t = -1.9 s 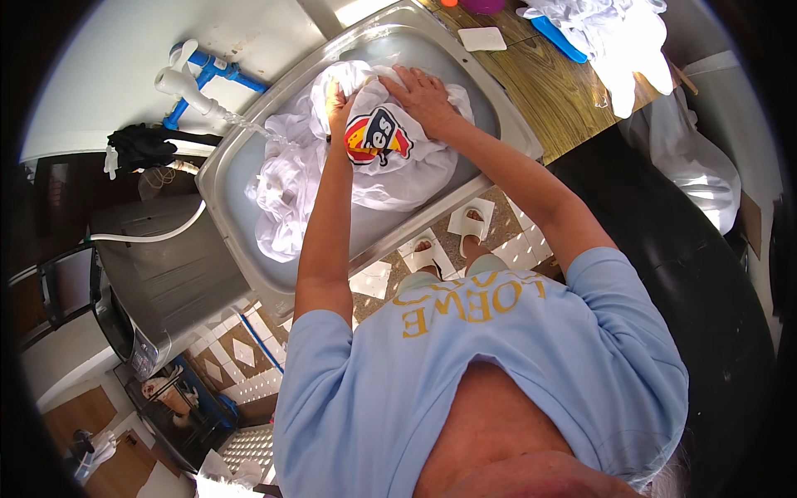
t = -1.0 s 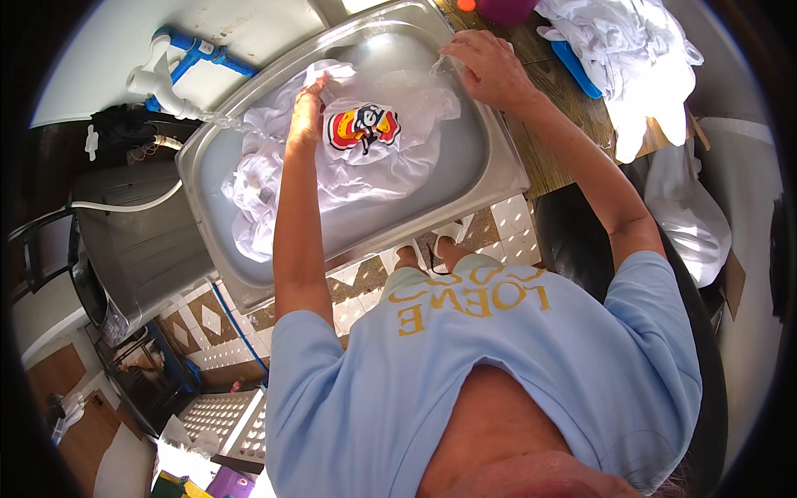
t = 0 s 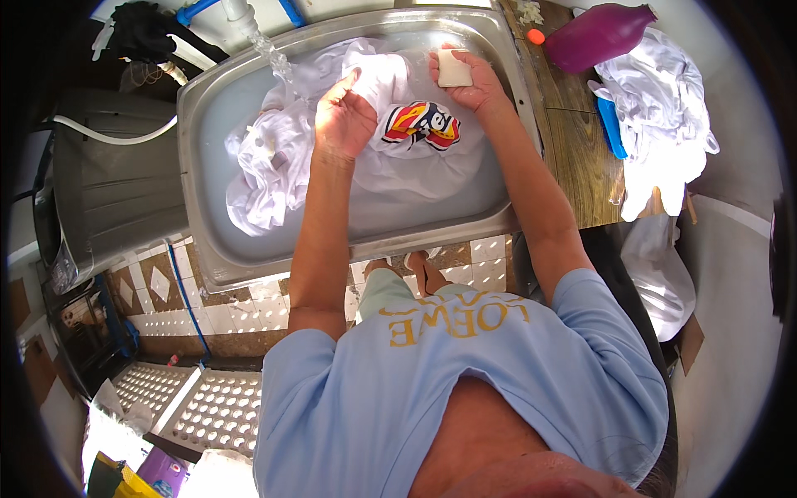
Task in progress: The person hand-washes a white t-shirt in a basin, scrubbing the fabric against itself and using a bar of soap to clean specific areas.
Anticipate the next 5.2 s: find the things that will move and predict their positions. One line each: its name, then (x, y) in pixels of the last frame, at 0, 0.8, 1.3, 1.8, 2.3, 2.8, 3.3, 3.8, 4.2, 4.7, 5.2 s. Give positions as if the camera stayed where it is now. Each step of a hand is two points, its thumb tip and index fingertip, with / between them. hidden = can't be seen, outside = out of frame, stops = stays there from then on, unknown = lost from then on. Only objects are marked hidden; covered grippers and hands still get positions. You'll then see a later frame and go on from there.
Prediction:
white t-shirt with colorful logo: (349, 134) (324, 143) (321, 142) (330, 130) (331, 133) (351, 141) (346, 144) (356, 142) (349, 136) (352, 130) (336, 131)
white bar of soap: (455, 67) hidden hidden hidden (392, 45) (474, 105) (444, 171) (437, 138) (450, 132) (486, 123) (559, 109)
left hand: (349, 73)/(368, 64) (327, 76)/(384, 59) (321, 78)/(391, 65) (323, 72)/(410, 66) (330, 66)/(410, 63) (344, 73)/(394, 71) (343, 117)/(376, 113) (350, 190)/(358, 172) (355, 187)/(360, 183) (360, 187)/(359, 188) (346, 184)/(339, 183)
right hand: (454, 54)/(445, 46) (340, 88)/(335, 69) (354, 73)/(354, 60) (429, 15)/(415, 20) (394, 45)/(397, 35) (463, 106)/(461, 89) (423, 150)/(410, 131) (427, 142)/(426, 113) (446, 138)/(434, 115) (493, 125)/(477, 110) (566, 110)/(572, 94)

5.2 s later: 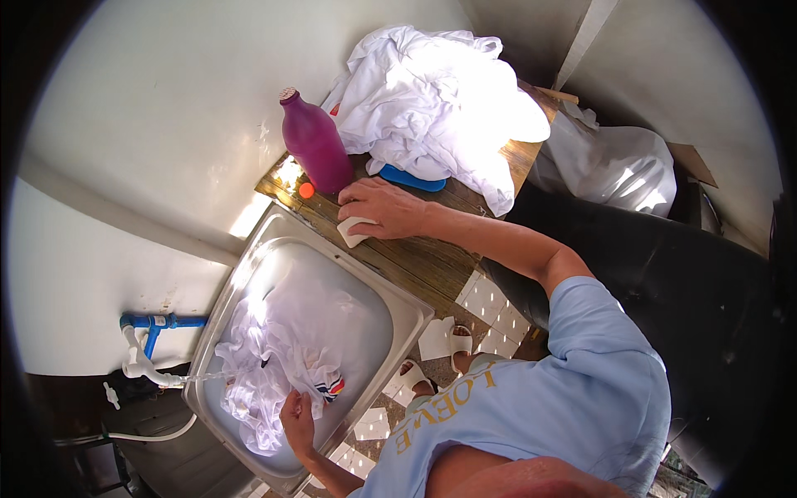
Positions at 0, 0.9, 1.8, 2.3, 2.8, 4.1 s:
white t-shirt with colorful logo: (430, 93) (439, 84) (555, 234) (599, 328) (543, 406) (521, 446)
left hand: (304, 395)/(303, 394) (296, 373)/(289, 365) (471, 196)/(454, 151) (557, 298)/(560, 278) (550, 374)/(564, 337) (463, 406)/(443, 400)
right hand: (355, 229)/(348, 212) outside unknown

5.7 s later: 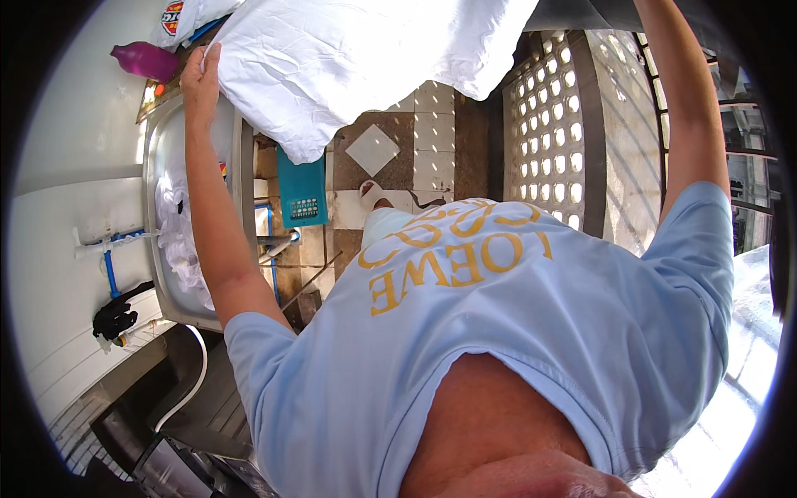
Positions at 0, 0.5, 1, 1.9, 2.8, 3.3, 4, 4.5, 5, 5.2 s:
white t-shirt with colorful logo: (361, 56) (335, 66) (337, 64) (320, 37) (339, 28) (311, 26) (363, 74) (351, 96) (403, 70) (406, 52)
left hand: (219, 43)/(221, 47) (194, 44)/(196, 48) (226, 43)/(226, 40) (218, 51)/(228, 47) (180, 44)/(184, 48) (137, 13)/(132, 23) (233, 108)/(230, 105) (181, 107)/(188, 100) (432, 169)/(451, 141) (476, 155)/(495, 117)

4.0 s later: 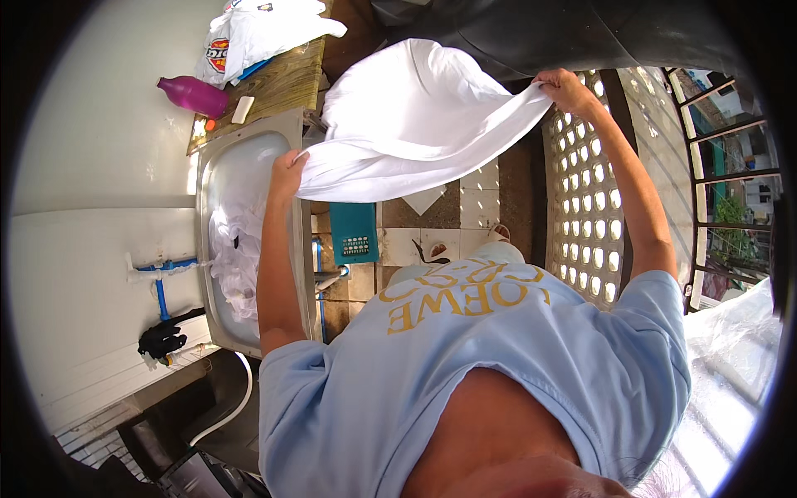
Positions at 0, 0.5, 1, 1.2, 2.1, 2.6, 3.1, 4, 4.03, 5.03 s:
white t-shirt with colorful logo: (417, 124) (412, 151) (458, 126) (460, 109) (417, 100) (416, 124) (387, 110) (367, 136) (363, 141) (284, 356)
left hand: (292, 151)/(289, 147) (247, 152)/(252, 145) (492, 229)/(507, 203) (529, 216)/(544, 179) (521, 147)/(523, 129) (377, 157)/(362, 149) (239, 103)/(252, 96) (311, 115)/(313, 103) (320, 123)/(324, 113) (299, 310)/(309, 308)
right hand: (540, 82)/(528, 80) (571, 25)/(562, 17) (456, 26)/(459, 13) (475, 27)/(477, 14) (420, 21)/(415, 9) (377, 21)/(368, 13) (392, 22)/(378, 14) (318, 95)/(281, 81) (324, 103)/(283, 89) (154, 260)/(138, 270)

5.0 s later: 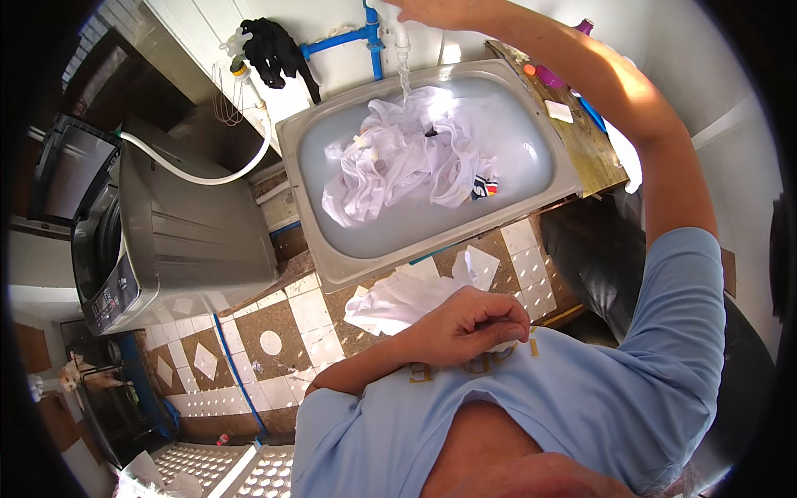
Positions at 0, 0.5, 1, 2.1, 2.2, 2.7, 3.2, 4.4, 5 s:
white t-shirt with colorful logo: (411, 299) (425, 292) (516, 340) (565, 339) (569, 339) (590, 328) (585, 312) (620, 329) (631, 361)
white plastic tap: (396, 22) hidden hidden (482, 39) stops
left hand: (526, 340)/(525, 345) (526, 329)/(528, 333) (570, 301)/(571, 301) (608, 284)/(607, 278) (609, 283)/(606, 277) (601, 273)/(591, 280) (601, 258)/(597, 265) (647, 291)/(644, 286) (673, 332)/(668, 330)
right hand: (426, 21)/outside (414, 7)/(420, 7) (546, 198)/(540, 183) (579, 304)/(576, 282) (594, 299)/(584, 287) (622, 296)/(615, 290) (614, 294)/(606, 289) (665, 326)/(661, 318) (672, 365)/(670, 356)

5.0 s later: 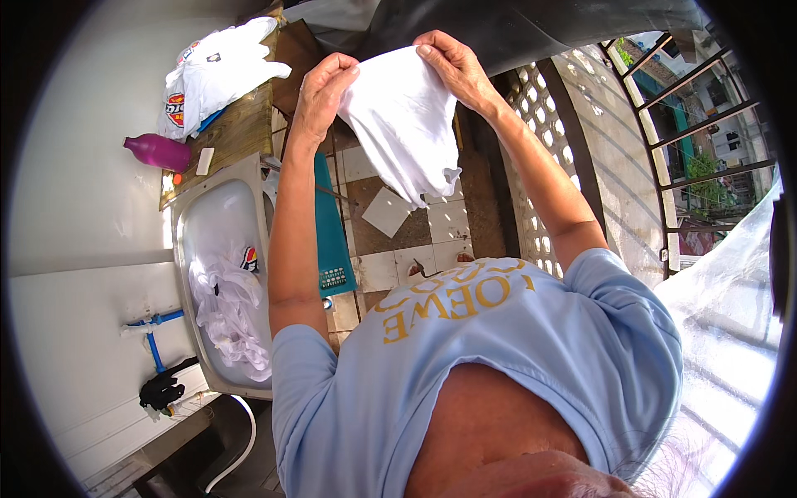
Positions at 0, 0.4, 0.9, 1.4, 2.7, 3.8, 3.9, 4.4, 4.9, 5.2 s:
white t-shirt with colorful logo: (405, 122) (405, 141) (407, 148) (393, 141) (372, 180) (337, 185) (333, 185) (340, 198) (348, 192) (354, 191)
left hand: (356, 67)/(360, 72) (363, 71)/(365, 74) (381, 83)/(382, 86) (370, 77)/(375, 82) (327, 148)/(328, 139) (194, 133)/(200, 131) (202, 141)/(207, 140) (208, 157)/(212, 158) (215, 172)/(221, 171) (227, 176)/(232, 174)
right hand: (419, 49)/(413, 50) (432, 61)/(424, 65) (436, 72)/(429, 77) (404, 114)/(402, 100) (354, 135)/(346, 123) (435, 201)/(438, 194) (428, 208)/(432, 197) (428, 201)/(421, 188) (464, 180)/(432, 172) (452, 197)/(422, 194)

